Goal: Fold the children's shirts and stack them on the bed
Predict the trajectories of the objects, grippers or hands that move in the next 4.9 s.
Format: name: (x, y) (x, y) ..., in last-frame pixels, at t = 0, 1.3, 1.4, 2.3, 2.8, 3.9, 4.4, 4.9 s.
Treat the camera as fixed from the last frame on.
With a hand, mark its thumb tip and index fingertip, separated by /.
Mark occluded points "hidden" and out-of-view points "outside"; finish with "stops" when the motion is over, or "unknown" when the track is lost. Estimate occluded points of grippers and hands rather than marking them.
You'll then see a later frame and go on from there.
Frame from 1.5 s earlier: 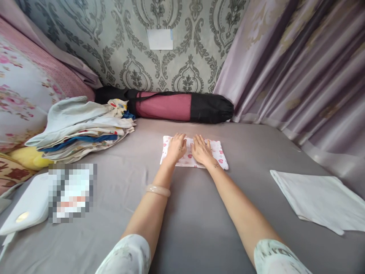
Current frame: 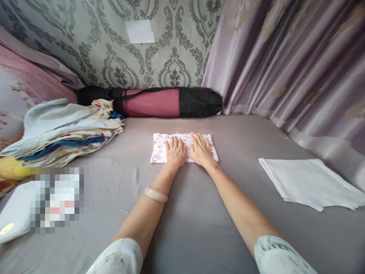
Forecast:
pink patterned children's shirt: (185, 148) (185, 148) (185, 148) (185, 148) (184, 149) (190, 141) (188, 165) (188, 165)
left hand: (185, 146)/(180, 139) (168, 142)/(161, 137) (168, 142)/(161, 137) (176, 138)/(178, 135) (168, 139)/(169, 136) (162, 137)/(163, 134) (149, 181)/(165, 173) (168, 166)/(178, 157)
right hand: (193, 145)/(192, 136) (203, 142)/(206, 136) (203, 143)/(206, 136) (193, 141)/(190, 135) (203, 137)/(203, 135) (223, 141)/(217, 137) (227, 179)/(214, 175) (205, 166)/(195, 159)

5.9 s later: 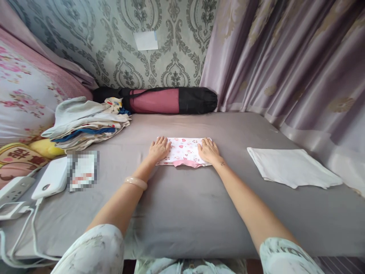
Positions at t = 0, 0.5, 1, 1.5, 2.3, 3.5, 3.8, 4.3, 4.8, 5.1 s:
left hand: (170, 143)/(168, 139) (169, 142)/(166, 137) (172, 145)/(169, 140) (176, 145)/(173, 139) (183, 149)/(181, 143) (181, 149)/(179, 143) (174, 145)/(172, 138) (164, 137)/(166, 137) (155, 134)/(160, 138) (150, 132)/(157, 134)
right hand: (199, 145)/(202, 140) (201, 142)/(204, 138) (198, 145)/(201, 140) (194, 145)/(195, 139) (191, 147)/(191, 140) (184, 149)/(184, 142) (179, 145)/(181, 138) (175, 144)/(178, 138) (172, 145)/(176, 138) (164, 145)/(167, 140)

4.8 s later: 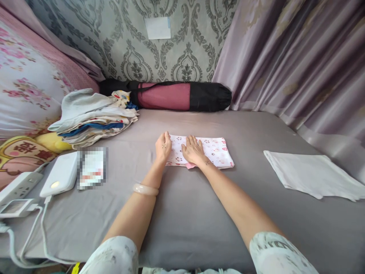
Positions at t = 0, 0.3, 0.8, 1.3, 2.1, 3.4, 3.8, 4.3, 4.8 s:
left hand: (166, 133)/(172, 136) (162, 130)/(168, 132) (156, 130)/(163, 131) (156, 130)/(163, 131) (167, 133)/(170, 133) (182, 144)/(184, 139) (186, 148)/(184, 142) (183, 147)/(182, 141) (167, 145)/(163, 149)
right hand: (183, 144)/(187, 137) (175, 145)/(177, 139) (170, 143)/(172, 136) (164, 145)/(166, 138) (180, 148)/(181, 140) (206, 143)/(206, 138) (210, 144)/(214, 139) (227, 144)/(224, 146) (221, 151)/(223, 153)

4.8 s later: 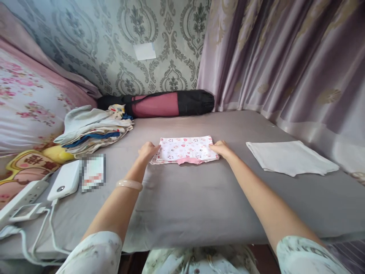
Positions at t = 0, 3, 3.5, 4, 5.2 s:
pink patterned children's shirt: (185, 150) (315, 150) (338, 145) (314, 150) (237, 135)
left hand: (160, 147)/(156, 151) (268, 151)/(262, 152) (262, 156)/(258, 159) (265, 160)/(259, 163) (190, 147)/(190, 146)
right hand: (208, 147)/(211, 149) (332, 144)/(335, 142) unknown

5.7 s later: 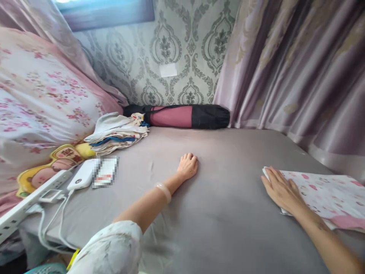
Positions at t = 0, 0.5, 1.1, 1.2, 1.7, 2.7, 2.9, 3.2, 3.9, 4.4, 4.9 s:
white children's shirt with bear print: (113, 125) (113, 125) (113, 125) (113, 125) (113, 125) (117, 123) (118, 122) (126, 121) (178, 133) (191, 139) (194, 146)
left hand: (197, 162)/(197, 160) (198, 163)/(196, 161) (146, 139)/(149, 139) (131, 136)/(132, 134) (110, 135)/(109, 133) (117, 133)/(115, 133) (112, 128)/(112, 129) (119, 108)/(121, 107) (167, 102)/(169, 99) (191, 119)/(199, 110) (196, 126)/(201, 122)
right hand: (265, 179)/(265, 169) (255, 174)/(255, 160) (189, 170)/(192, 162) (189, 170)/(191, 163) (189, 170)/(191, 162) (189, 170)/(191, 162) (189, 170)/(191, 162) (189, 170)/(191, 162) (192, 168)/(191, 161) (195, 156)/(196, 156) (201, 160)/(202, 159)

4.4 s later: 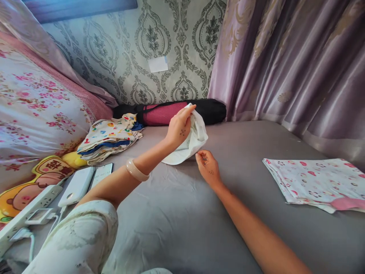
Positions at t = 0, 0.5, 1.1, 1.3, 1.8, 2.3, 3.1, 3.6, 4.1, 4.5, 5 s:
white children's shirt with bear print: (191, 139) (194, 145) (186, 147) (206, 159) (197, 163) (200, 150) (209, 129) (200, 136) (198, 152) (198, 203) (198, 196)
left hand: (189, 117)/(197, 106) (195, 123)/(200, 119) (175, 124)/(172, 126) (177, 129)/(175, 133) (174, 139)/(171, 139) (160, 104)/(160, 108) (179, 113)/(175, 116) (178, 110)/(176, 114) (139, 121)/(142, 122) (160, 137)/(160, 144) (175, 152)/(175, 154)
right hand: (196, 155)/(197, 155) (203, 158)/(203, 157) (209, 148)/(209, 144) (234, 141)/(228, 138) (225, 144)/(224, 146) (247, 104)/(241, 110) (239, 94)/(234, 100) (238, 100)/(233, 108) (263, 110)/(252, 113) (226, 135)/(227, 140) (214, 155)/(216, 157)

